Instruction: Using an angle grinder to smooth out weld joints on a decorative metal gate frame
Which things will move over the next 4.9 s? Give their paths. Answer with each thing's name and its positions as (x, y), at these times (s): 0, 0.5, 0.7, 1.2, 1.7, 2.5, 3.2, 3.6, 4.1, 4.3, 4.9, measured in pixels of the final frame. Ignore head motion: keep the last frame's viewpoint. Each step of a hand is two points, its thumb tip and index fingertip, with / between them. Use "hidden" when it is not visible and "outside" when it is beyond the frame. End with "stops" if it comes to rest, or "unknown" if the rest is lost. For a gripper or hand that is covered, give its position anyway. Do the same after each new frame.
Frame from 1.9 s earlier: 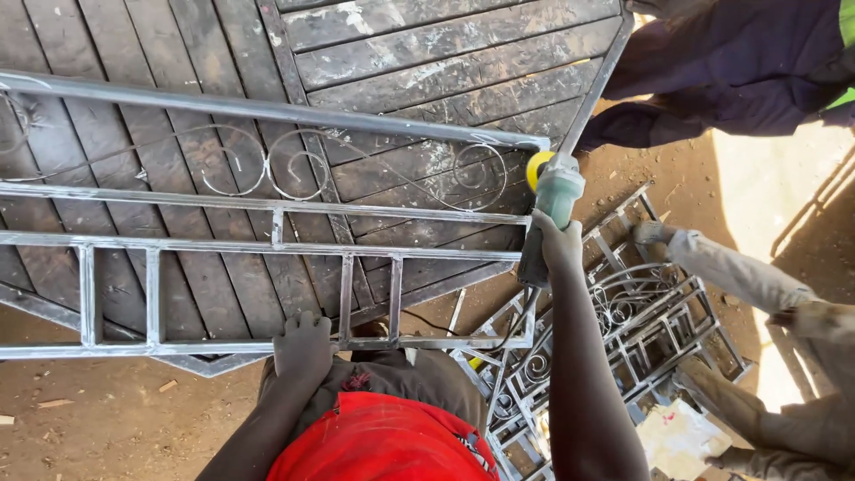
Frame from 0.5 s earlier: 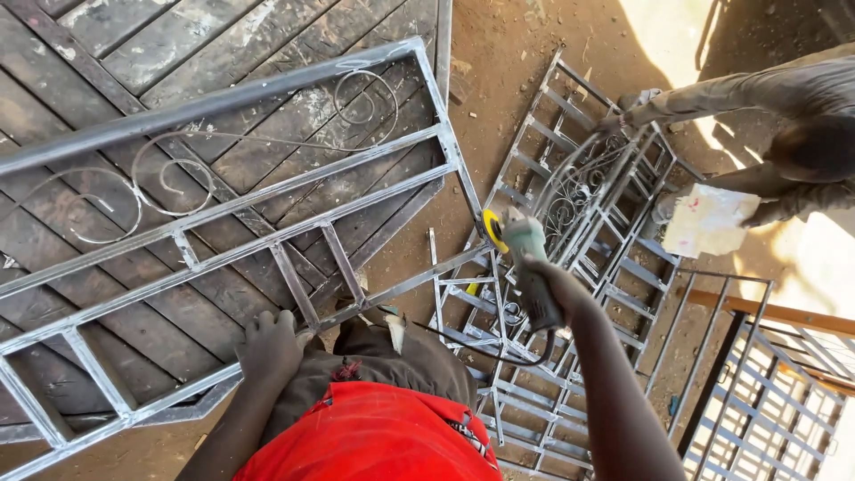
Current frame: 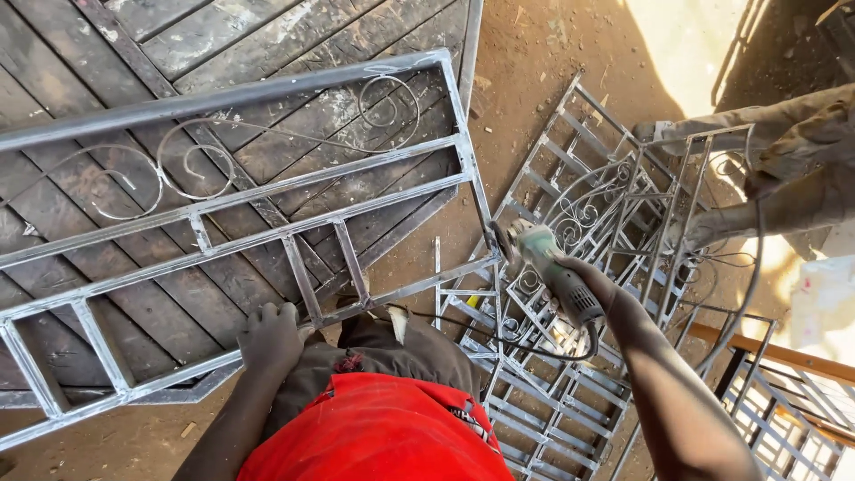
green angle grinder with yellow disc: (550, 265) (553, 271) (554, 285) (517, 289) (514, 295) (499, 313) (500, 317) (503, 271) (501, 236) (504, 267) (503, 196)
right hand: (559, 260)/(543, 284) (563, 266)/(548, 292) (557, 284)/(551, 305) (495, 317)/(519, 306) (493, 324)/(516, 311) (476, 332)/(502, 333) (476, 336)/(499, 336) (474, 286)/(500, 290) (474, 256)/(504, 251) (475, 287)/(506, 281) (496, 232)/(521, 211)

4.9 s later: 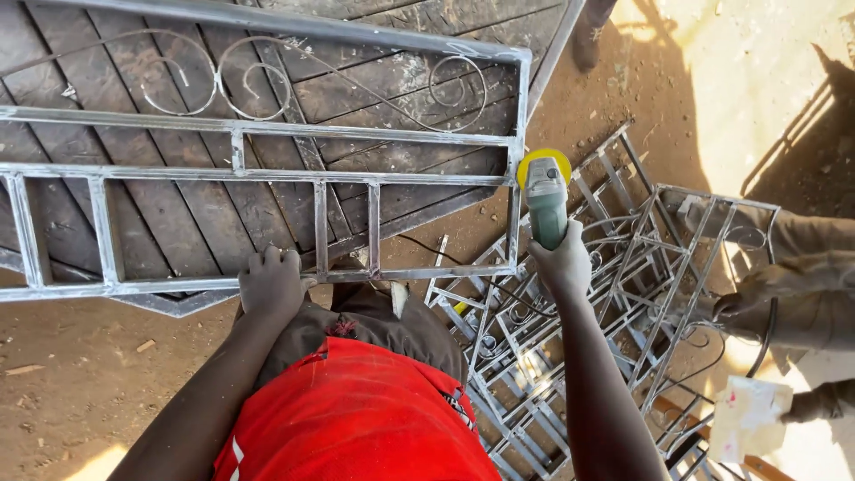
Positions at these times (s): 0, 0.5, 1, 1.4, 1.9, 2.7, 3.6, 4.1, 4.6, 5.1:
green angle grinder with yellow disc: (546, 211) (546, 227) (545, 214) (545, 194) (543, 181) (546, 204) (463, 223) (393, 222) (366, 208) (16, 314)
metal gate frame with scrollwork and thick top rail: (236, 136) (235, 137) (235, 137) (233, 135) (233, 136) (233, 136) (235, 141) (232, 144) (282, 145) (214, 150)
left hand: (304, 282)/(288, 270) (305, 281)/(289, 275) (302, 274)/(290, 273) (304, 278)/(288, 271) (302, 275)/(286, 270) (306, 280)/(287, 269) (301, 284)/(284, 265) (223, 293)/(232, 286) (332, 291)/(327, 286) (3, 376)/(33, 378)
right hand: (529, 244)/(558, 231) (529, 261)/(557, 247) (524, 248)/(551, 235) (530, 228)/(559, 215) (529, 216)/(558, 203) (529, 237)/(558, 223) (448, 258)/(480, 244) (381, 255)/(401, 240) (359, 243)/(368, 228) (12, 373)/(60, 312)

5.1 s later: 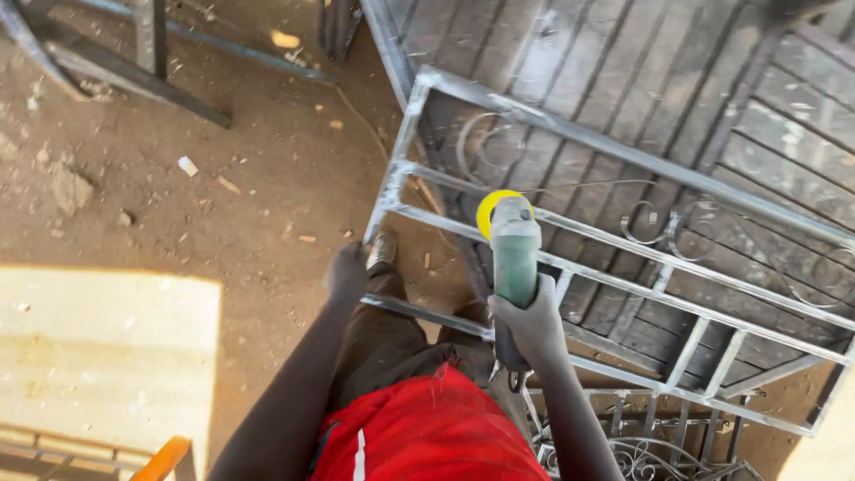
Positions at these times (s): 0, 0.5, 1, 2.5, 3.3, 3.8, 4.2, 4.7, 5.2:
green angle grinder with yellow disc: (514, 267) (397, 228) (382, 216) (372, 226) (383, 244) (395, 273) (394, 282) (412, 277) (412, 277)
metal gate frame with scrollwork and thick top rail: (665, 267) (611, 259) (587, 246) (579, 249) (591, 254) (618, 259) (645, 268) (655, 275) (657, 276)
left hand: (368, 242)/(364, 251) (351, 241)/(353, 240) (345, 241)/(349, 240) (344, 249)/(345, 249) (342, 252)/(344, 251) (335, 266)/(341, 266) (335, 287)/(336, 274) (338, 284)/(336, 273) (343, 291)/(342, 280)
right hand: (488, 299)/(524, 283) (370, 261)/(415, 244) (356, 256)/(400, 237) (347, 259)/(393, 239) (357, 279)/(398, 257) (374, 294)/(395, 288) (407, 283)/(377, 296) (419, 270)/(394, 282) (420, 272)/(394, 283)

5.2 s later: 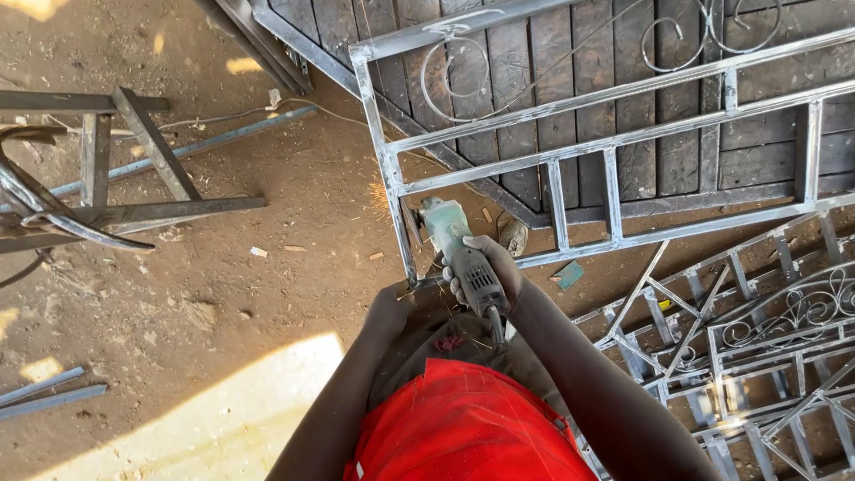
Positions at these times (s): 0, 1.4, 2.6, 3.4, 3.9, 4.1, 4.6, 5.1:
green angle grinder with yellow disc: (461, 251) (447, 255) (447, 253) (445, 252) (446, 251) (445, 250) (450, 255) (413, 244)
metal gate frame with scrollwork and thick top rail: (731, 77) (713, 81) (714, 85) (709, 83) stops
right hand: (465, 242)/(449, 265) (450, 256)/(442, 277) (448, 254)/(439, 273) (447, 250)/(433, 270) (453, 247)/(434, 270) (454, 247)/(434, 271) (453, 258)/(446, 272) (427, 287)/(438, 253)

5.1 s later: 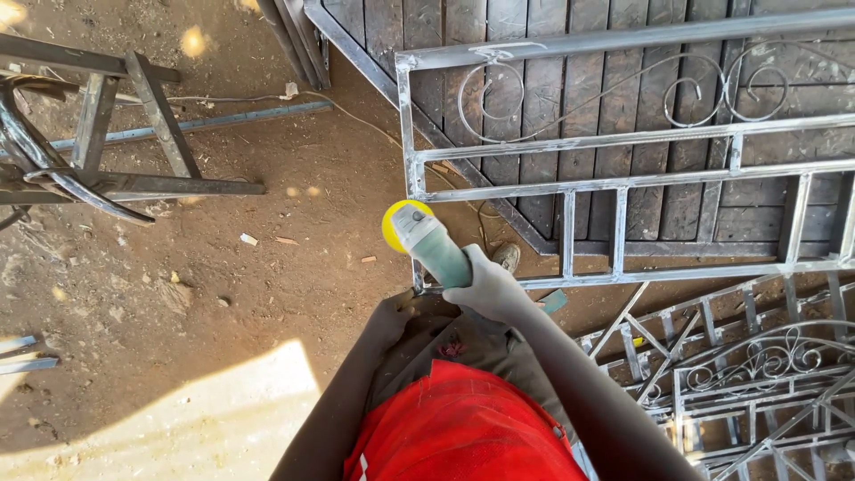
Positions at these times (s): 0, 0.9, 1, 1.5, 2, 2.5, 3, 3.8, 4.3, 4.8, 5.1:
green angle grinder with yellow disc: (437, 253) (613, 279) (620, 287) (694, 377) (685, 454) (714, 437) (743, 422) (742, 427) (785, 403) (803, 401) (814, 340)
metal gate frame with scrollwork and thick top rail: (736, 140) (735, 146) (744, 143) (774, 142) (757, 151) outside outside outside outside outside outside
left hand: (416, 307)/(415, 292) (417, 235)/(406, 235) (417, 217)/(400, 208) (481, 79)/(471, 38) (560, 67)/(557, 39) (719, 40)/outside outside outside unknown
right hand: (447, 296)/(458, 265) (592, 298)/(596, 297) (607, 310)/(599, 309) (678, 393)/(666, 387) (676, 460)/(660, 456) (705, 441)/(679, 429) (722, 437)/(719, 423) (722, 450)/(724, 434) (758, 427)/(761, 408) (789, 414)/(770, 392) (791, 353)/(788, 348)

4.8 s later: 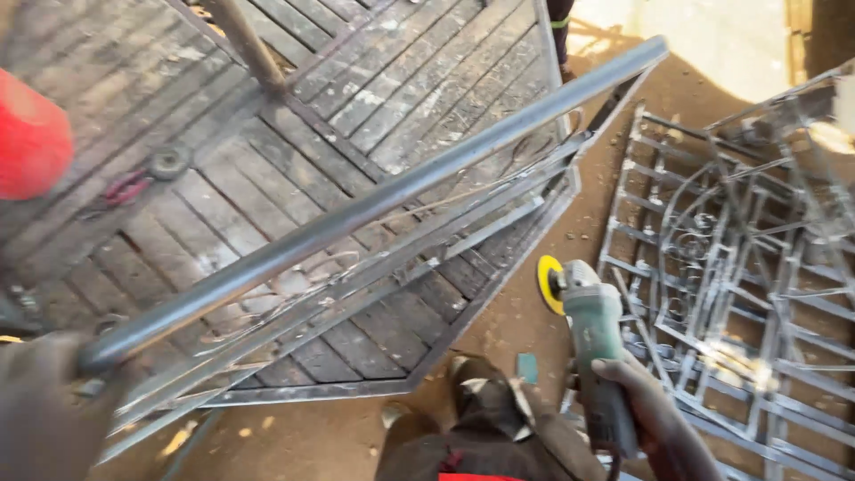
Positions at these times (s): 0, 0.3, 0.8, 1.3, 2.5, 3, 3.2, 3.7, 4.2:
green angle grinder with yellow disc: (596, 341) (562, 294) (567, 231) (563, 217) (567, 225) (655, 235) (639, 222) (549, 257) (653, 229)
metal gate frame with scrollwork and thick top rail: (401, 247) (433, 227) (564, 161) (618, 126) (596, 151) (460, 210) (428, 235) (412, 241) (393, 253)
left hand: (169, 345)/(136, 344) (415, 230)/(375, 221) (583, 147)/(531, 143) (578, 144)/(524, 142) (583, 139)/(533, 137) (595, 140)/(529, 136) (601, 119)/(534, 141) (577, 85)/(533, 122) (533, 101)/(510, 129)
right hand: (594, 362)/(583, 351) (556, 319)/(564, 309) (561, 248)/(566, 246) (555, 227)/(557, 231) (557, 242)/(560, 243) (656, 264)/(645, 247) (636, 254)/(634, 238) (559, 292)/(566, 274) (647, 262)/(649, 245)

